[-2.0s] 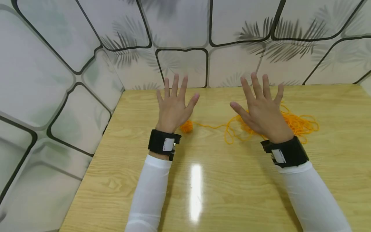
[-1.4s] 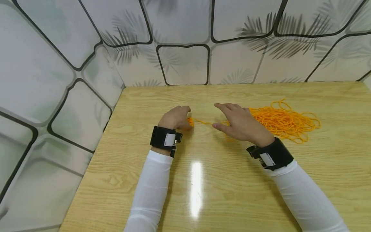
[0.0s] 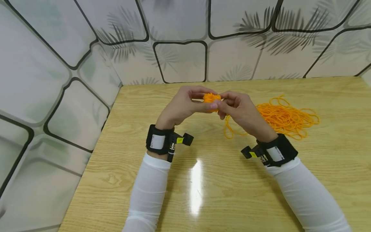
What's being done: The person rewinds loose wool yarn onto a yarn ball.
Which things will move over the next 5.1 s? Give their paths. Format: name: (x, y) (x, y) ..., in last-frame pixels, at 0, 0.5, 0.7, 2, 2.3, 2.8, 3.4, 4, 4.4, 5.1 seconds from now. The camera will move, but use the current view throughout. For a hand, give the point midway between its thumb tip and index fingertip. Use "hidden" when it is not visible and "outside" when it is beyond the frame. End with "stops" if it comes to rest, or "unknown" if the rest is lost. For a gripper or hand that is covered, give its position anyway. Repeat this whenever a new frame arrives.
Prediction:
orange yarn ball: (212, 101) (161, 81) (152, 79) (206, 100) (219, 103) (205, 84) (225, 112) (212, 98) (222, 113) (221, 108)
left hand: (215, 101) (164, 77) (153, 74) (210, 95) (219, 100) (210, 84) (224, 110) (218, 97) (221, 110) (224, 106)
right hand: (216, 103) (249, 91) (264, 84) (234, 93) (228, 97) (218, 114) (230, 101) (227, 105) (229, 102) (230, 105)

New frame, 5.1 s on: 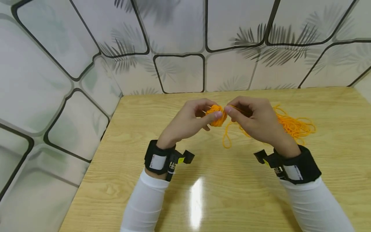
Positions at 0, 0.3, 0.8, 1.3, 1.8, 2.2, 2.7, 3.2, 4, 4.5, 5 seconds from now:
orange yarn ball: (217, 115) (223, 123) (205, 84) (224, 99) (216, 84) (229, 104) (216, 80) (218, 102) (218, 89) (214, 89) (219, 88)
left hand: (221, 114) (223, 121) (207, 81) (228, 97) (219, 82) (231, 101) (217, 79) (225, 100) (220, 84) stops
right hand: (226, 112) (225, 110) (219, 111) (235, 88) (220, 106) (236, 94) (225, 96) (228, 95) (224, 102) (226, 98) (234, 93)

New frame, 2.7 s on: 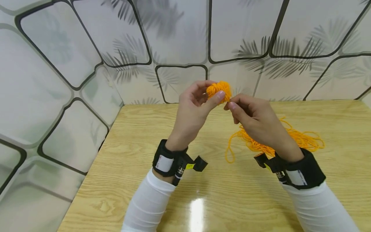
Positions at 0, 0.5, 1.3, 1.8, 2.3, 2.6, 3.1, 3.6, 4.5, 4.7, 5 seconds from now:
orange yarn ball: (219, 92) (221, 114) (221, 100) (217, 101) (222, 100) (212, 93) (223, 107) (221, 97) (227, 110) (220, 102) (224, 111)
left hand: (220, 91) (228, 112) (223, 95) (221, 94) (222, 95) (210, 91) (225, 104) (221, 97) (229, 108) (220, 100) (229, 108)
right hand: (228, 108) (231, 107) (228, 114) (229, 110) (238, 106) (230, 111) (230, 113) (228, 110) (237, 112) (232, 115) (233, 113)

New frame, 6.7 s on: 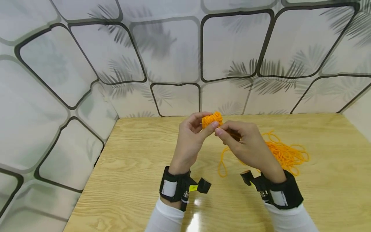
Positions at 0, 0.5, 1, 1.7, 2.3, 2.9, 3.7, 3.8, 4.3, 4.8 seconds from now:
orange yarn ball: (212, 121) (223, 141) (220, 133) (222, 130) (222, 129) (210, 121) (208, 127) (213, 128) (204, 117) (219, 125)
left hand: (214, 119) (229, 141) (222, 129) (225, 126) (223, 128) (215, 120) (213, 124) (217, 126) (208, 115) (220, 124)
right hand: (218, 135) (226, 128) (225, 127) (229, 124) (226, 122) (222, 125) (223, 132) (228, 122) (213, 135) (222, 122)

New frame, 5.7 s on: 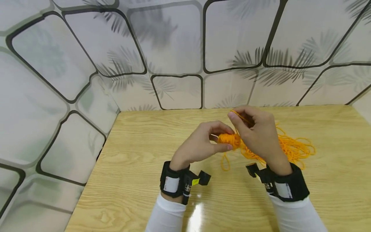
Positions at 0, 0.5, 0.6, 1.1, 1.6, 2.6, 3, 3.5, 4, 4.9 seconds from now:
orange yarn ball: (230, 141) (216, 116) (212, 112) (205, 109) (226, 136) (213, 117) (215, 120) (218, 135) (226, 142) (199, 105)
left hand: (233, 140) (218, 112) (215, 110) (208, 106) (231, 134) (216, 121) (218, 120) (222, 142) (227, 148) (203, 105)
right hand: (229, 117) (224, 118) (223, 119) (224, 122) (230, 124) (223, 132) (226, 136) (229, 141) (224, 128) (216, 133)

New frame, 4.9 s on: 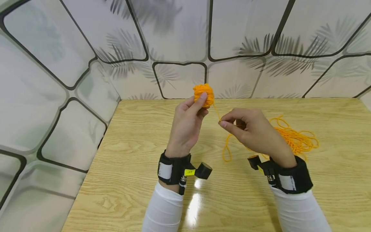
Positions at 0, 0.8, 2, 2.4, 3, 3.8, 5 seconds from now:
orange yarn ball: (203, 95) (235, 120) (227, 107) (214, 102) (232, 120) (223, 113) (236, 124)
left hand: (208, 95) (236, 120) (225, 107) (216, 101) (231, 118) (224, 111) (233, 121)
right hand: (221, 125) (243, 106) (232, 115) (223, 127) (241, 109) (233, 120) (241, 110)

